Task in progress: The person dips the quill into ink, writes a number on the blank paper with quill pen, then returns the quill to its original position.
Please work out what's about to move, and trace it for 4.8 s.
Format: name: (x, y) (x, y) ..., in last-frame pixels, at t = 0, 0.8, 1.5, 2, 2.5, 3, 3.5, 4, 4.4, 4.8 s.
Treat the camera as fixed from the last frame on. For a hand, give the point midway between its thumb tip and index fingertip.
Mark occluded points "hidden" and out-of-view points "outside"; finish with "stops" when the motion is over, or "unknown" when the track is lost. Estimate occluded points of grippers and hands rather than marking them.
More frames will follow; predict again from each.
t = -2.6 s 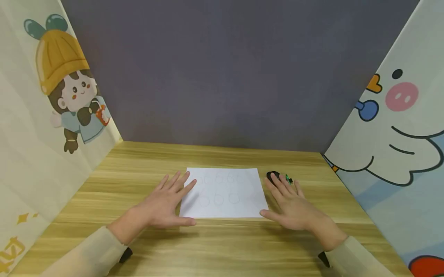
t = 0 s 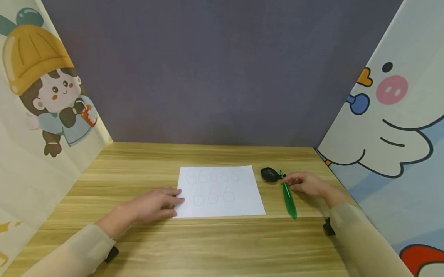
green feather quill pen: (288, 195) (292, 196) (291, 195) (290, 194) (287, 194) (289, 188) (296, 182) (305, 173) (302, 172) (288, 170)

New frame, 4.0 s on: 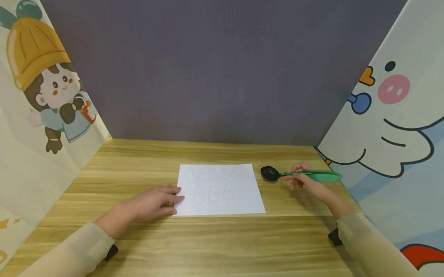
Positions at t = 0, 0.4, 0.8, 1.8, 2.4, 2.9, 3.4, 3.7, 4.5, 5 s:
green feather quill pen: (310, 175) (312, 175) (301, 176) (281, 180) (287, 176) (298, 170) (300, 170) (298, 171) (300, 173) (295, 177)
right hand: (296, 174) (296, 174) (286, 176) (269, 179) (275, 175) (285, 168) (289, 168) (287, 170) (288, 171) (282, 175)

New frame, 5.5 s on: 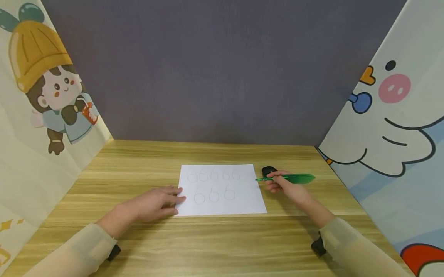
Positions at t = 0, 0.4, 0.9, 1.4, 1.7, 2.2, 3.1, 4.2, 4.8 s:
green feather quill pen: (285, 178) (280, 178) (275, 179) (271, 178) (271, 178) (269, 177) (269, 177) (268, 179) (267, 181)
right hand: (273, 177) (268, 179) (263, 179) (260, 178) (260, 178) (259, 178) (259, 179) (257, 182) (256, 184)

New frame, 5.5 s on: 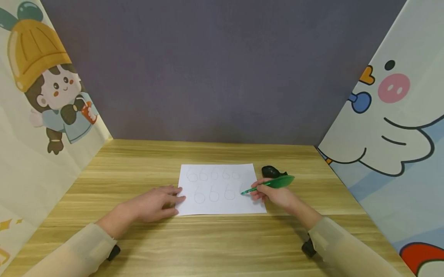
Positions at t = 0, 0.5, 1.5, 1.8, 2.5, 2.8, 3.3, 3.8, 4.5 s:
green feather quill pen: (268, 185) (271, 187) (277, 187) (279, 185) (277, 181) (274, 180) (271, 180) (270, 180) (268, 181)
right hand: (256, 189) (258, 192) (265, 192) (267, 190) (266, 184) (263, 183) (260, 183) (258, 183) (256, 186)

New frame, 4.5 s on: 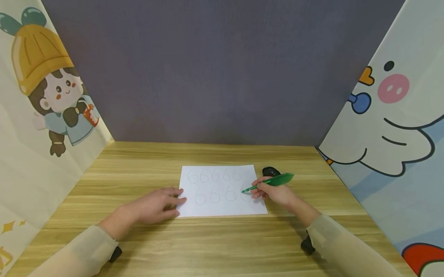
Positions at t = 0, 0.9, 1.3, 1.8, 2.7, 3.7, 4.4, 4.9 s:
green feather quill pen: (268, 182) (286, 180) (296, 177) (296, 176) (282, 180) (295, 183) (292, 190) (292, 193)
right hand: (257, 187) (273, 180) (282, 176) (281, 176) (283, 171) (294, 174) (293, 185) (293, 189)

